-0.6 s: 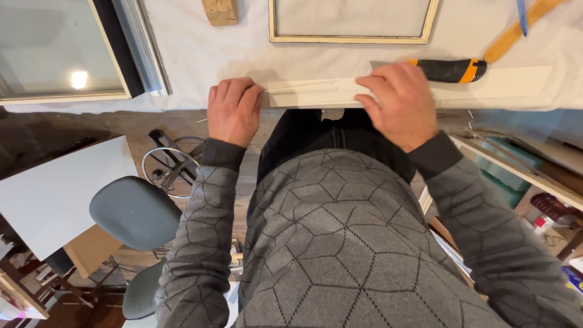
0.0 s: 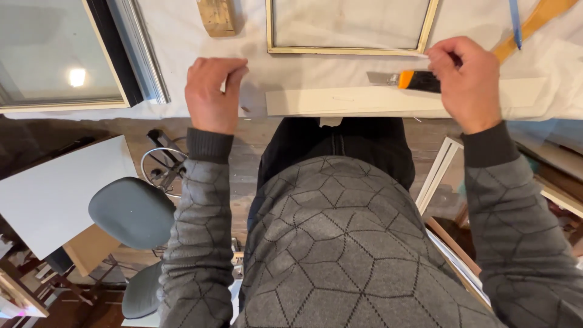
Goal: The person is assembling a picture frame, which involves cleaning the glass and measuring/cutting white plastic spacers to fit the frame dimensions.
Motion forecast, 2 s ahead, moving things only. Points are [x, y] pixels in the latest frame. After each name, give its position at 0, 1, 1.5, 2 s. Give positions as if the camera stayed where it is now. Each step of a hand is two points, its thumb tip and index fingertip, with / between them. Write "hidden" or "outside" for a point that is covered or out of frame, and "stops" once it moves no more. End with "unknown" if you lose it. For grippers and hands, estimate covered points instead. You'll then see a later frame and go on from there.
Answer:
thin white plastic spacer strip: [339, 55] [340, 50] [354, 43] outside
left hand: [247, 74]/[246, 67] [272, 55]/[272, 50] [277, 61]/[266, 52] [321, 71]/[303, 62]
right hand: [430, 55]/[429, 56] [408, 53]/[420, 53] [434, 39]/[437, 36] unknown

